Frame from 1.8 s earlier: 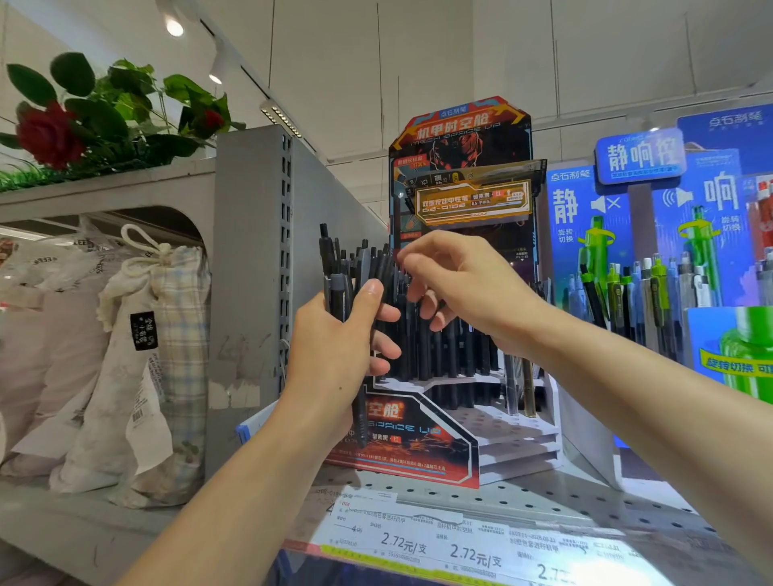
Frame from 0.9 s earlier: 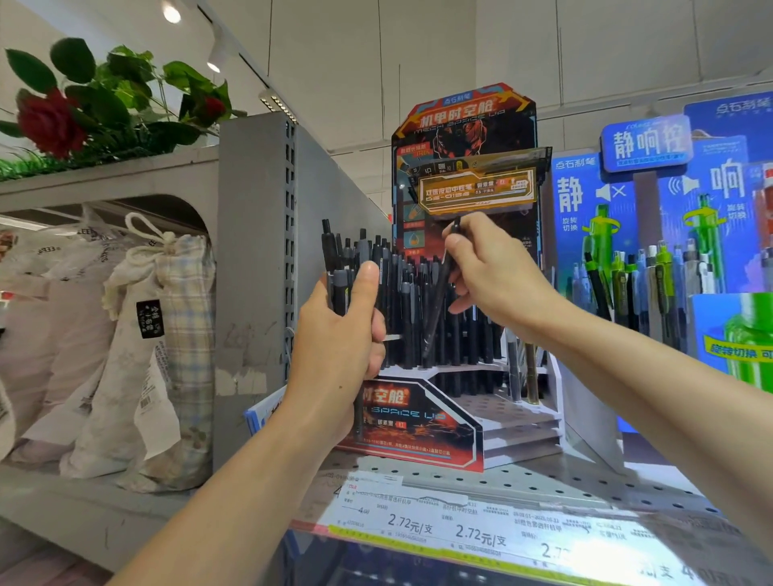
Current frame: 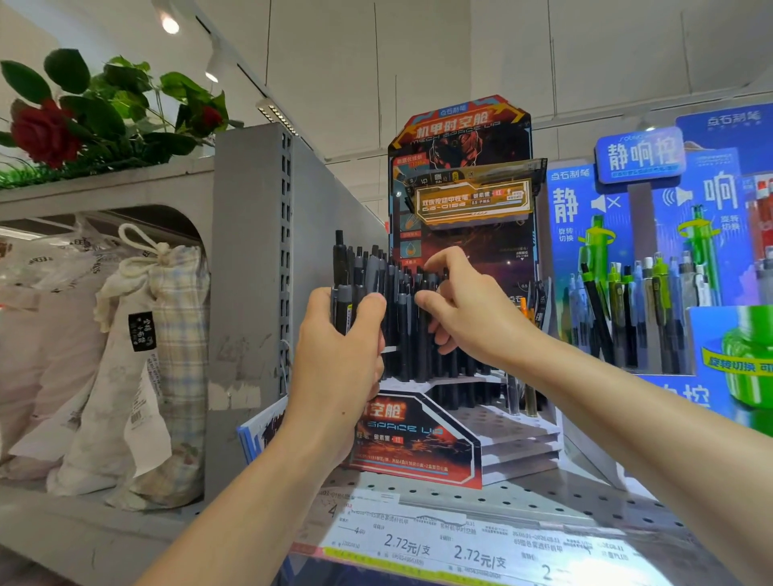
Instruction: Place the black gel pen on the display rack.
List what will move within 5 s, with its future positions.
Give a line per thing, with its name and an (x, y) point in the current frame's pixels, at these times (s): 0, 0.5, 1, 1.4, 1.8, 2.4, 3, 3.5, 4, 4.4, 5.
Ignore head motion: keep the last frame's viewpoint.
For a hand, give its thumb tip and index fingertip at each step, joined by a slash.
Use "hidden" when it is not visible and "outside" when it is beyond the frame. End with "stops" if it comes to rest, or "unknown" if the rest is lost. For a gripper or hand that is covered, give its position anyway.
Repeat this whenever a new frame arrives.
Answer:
bunch of black gel pens: (348, 312) (353, 313) (357, 315) (321, 325) (321, 317) (328, 321) (333, 324) (347, 322) (330, 321) (341, 321) (339, 326)
black gel pen: hidden hidden (394, 306) (421, 299) (406, 310) (403, 329) hidden hidden hidden hidden hidden
black gel pen: hidden hidden hidden hidden hidden hidden hidden (386, 326) (432, 316) (428, 322) (420, 340)
left hand: (371, 290)/(368, 308) (376, 297)/(386, 330) (378, 288)/(399, 310) (343, 288)/(352, 295) (345, 287)/(350, 302) (353, 285)/(371, 299) (354, 304)/(364, 295) (371, 294)/(389, 298) (351, 277)/(362, 286) (361, 275)/(386, 275) (362, 289)/(385, 289)
right hand: (418, 290)/(424, 269) (417, 304)/(414, 281) (394, 266)/(391, 276) (430, 244)/(435, 220) (404, 264)/(404, 238) (401, 274)/(394, 273) (388, 283)/(387, 277) (384, 283)/(372, 295) (425, 264)/(442, 271) (407, 279)/(428, 288) (406, 303)/(409, 283)

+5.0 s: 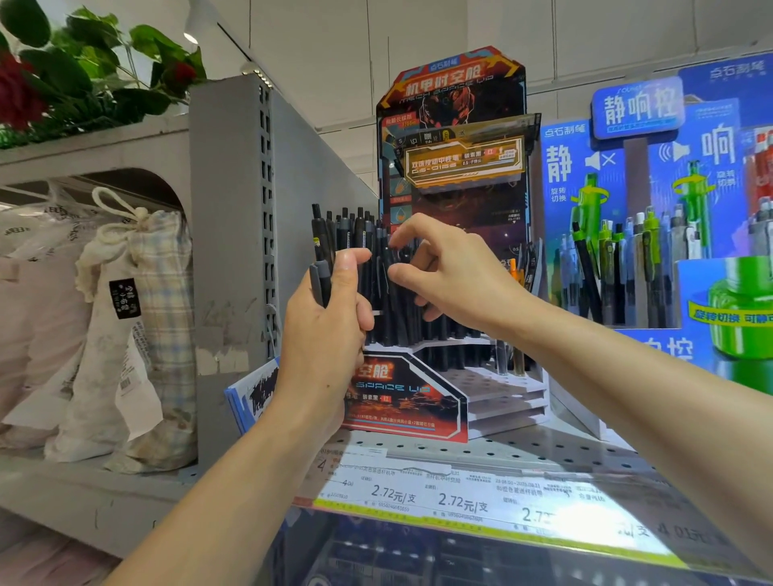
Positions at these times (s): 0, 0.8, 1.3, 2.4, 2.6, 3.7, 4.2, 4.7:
bunch of black gel pens: (324, 288) (346, 299) (334, 307) (314, 287) (311, 286) hidden hidden hidden
black gel pen: hidden hidden (376, 273) (392, 299) (390, 302) hidden hidden hidden
black gel pen: hidden hidden hidden hidden hidden (414, 244) (413, 269) (407, 268)
left hand: (346, 248)/(371, 249) (380, 278)/(399, 296) (361, 259)/(385, 301) (308, 264)/(336, 263) (310, 266)/(328, 252) (387, 332)/(383, 331) (461, 450)/(460, 451) (463, 451)/(459, 451)
right hand: (393, 265)/(396, 245) (389, 242)/(398, 258) (380, 228)/(381, 245) (374, 263)/(397, 286) (372, 270)/(397, 297) (427, 191)/(419, 194) (416, 216)/(411, 218) (409, 215)/(403, 221)

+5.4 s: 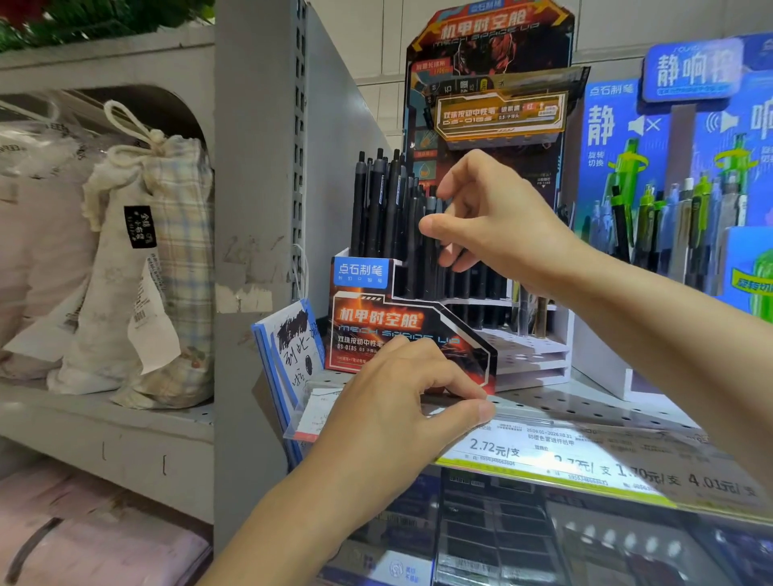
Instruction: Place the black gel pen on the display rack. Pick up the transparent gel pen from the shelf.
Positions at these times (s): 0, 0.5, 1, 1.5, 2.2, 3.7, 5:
left hand: (496, 400)/(488, 401) (495, 384)/(486, 403) outside unknown
right hand: (423, 220)/(441, 197) (424, 220)/(446, 198) outside unknown

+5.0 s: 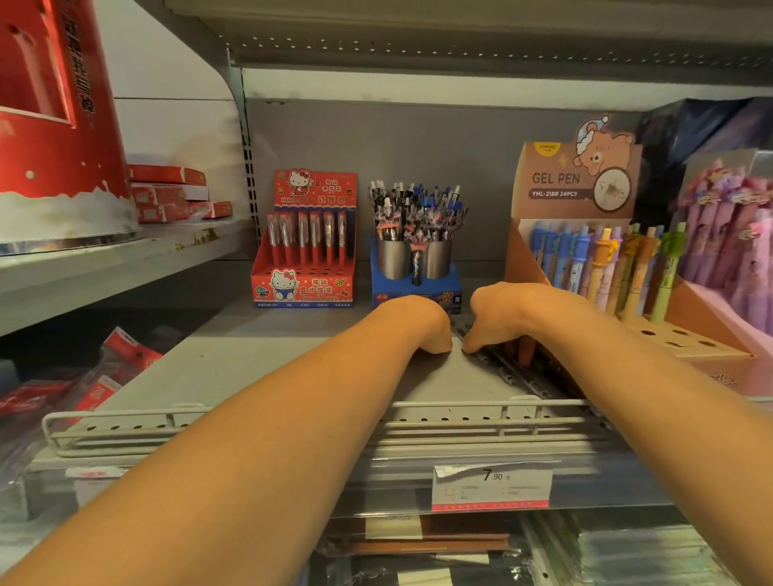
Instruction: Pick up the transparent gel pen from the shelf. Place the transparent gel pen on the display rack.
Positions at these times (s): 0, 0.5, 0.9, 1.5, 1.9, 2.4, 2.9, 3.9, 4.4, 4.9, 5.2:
bunch of transparent gel pens: (465, 342) (429, 292) (423, 274) (400, 264) (412, 274) (405, 262) (345, 220) hidden hidden hidden hidden
transparent gel pen: (513, 366) (511, 356) (510, 345) (487, 337) (522, 351) (504, 334) (478, 275) hidden hidden hidden outside
left hand: (438, 339)/(427, 331) (424, 305)/(414, 307) (433, 279)/(420, 285) (424, 247)/(415, 262) (424, 273)/(419, 275) (440, 227)/(426, 243) (373, 181)/(371, 194) unknown
right hand: (465, 348)/(487, 335) (473, 328)/(478, 329) (483, 305)/(485, 313) (437, 269)/(427, 270) (447, 342)/(478, 337) (427, 258)/(431, 276) (445, 192)/(432, 184) unknown

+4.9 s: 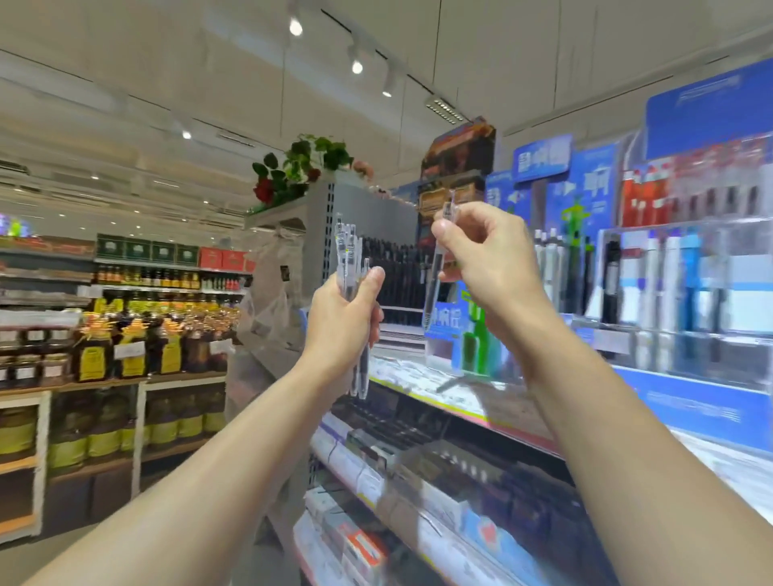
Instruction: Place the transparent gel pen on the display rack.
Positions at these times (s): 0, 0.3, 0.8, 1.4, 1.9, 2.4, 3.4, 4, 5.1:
bunch of transparent gel pens: (354, 308) (331, 291) (343, 277) (348, 284) (347, 284) (353, 282) (354, 276) (356, 277) (360, 273)
transparent gel pen: (437, 263) (396, 267) (402, 276) (416, 290) (415, 291) (417, 293) (419, 296) (413, 293) (374, 288)
left hand: (377, 267)/(376, 288) (345, 262)/(347, 271) (350, 256)/(357, 265) (357, 265)/(362, 273) (356, 266)/(362, 275) (360, 261)/(369, 270) (362, 255)/(374, 265) (365, 256)/(376, 265) (358, 248)/(372, 249)
right hand: (436, 224)/(434, 229) (400, 240)/(398, 239) (404, 253)/(413, 244) (414, 261)/(424, 262) (416, 262)/(422, 264) (419, 271)/(423, 266) (425, 269)/(423, 265) (414, 264)/(418, 258) (415, 213)/(416, 223)

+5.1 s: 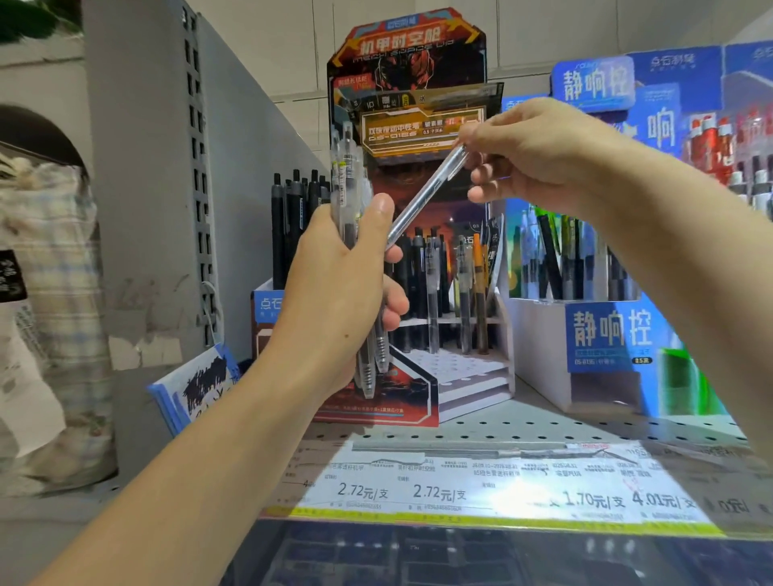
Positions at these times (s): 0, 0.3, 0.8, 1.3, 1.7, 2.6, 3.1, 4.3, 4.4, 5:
bunch of transparent gel pens: (359, 260) (365, 265) (378, 263) (375, 261) (376, 261) (379, 254) (341, 263) (356, 270) (358, 269) (368, 280)
transparent gel pen: (425, 197) (447, 250) (447, 287) (448, 291) stops
transparent gel pen: hidden hidden hidden hidden hidden (410, 262) (436, 273) (431, 293) stops
transparent gel pen: hidden hidden hidden hidden hidden hidden hidden (382, 226) (383, 225) (461, 229)
left hand: (380, 192)/(374, 202) (387, 203)/(388, 225) (399, 207)/(409, 220) (397, 204)/(408, 224) (403, 207)/(408, 212) (410, 193)/(418, 199) (356, 204)/(364, 210) (381, 208)/(390, 215) (387, 208)/(397, 215) (385, 217)/(396, 228)
right hand: (461, 131)/(456, 153) (456, 171)/(457, 194) (436, 213)/(445, 231) (430, 233)/(446, 236) (433, 214)/(437, 221) (420, 180)/(418, 195) (440, 203)/(438, 215) (422, 225)/(418, 229) (424, 192)/(412, 206) (476, 155)/(465, 178)

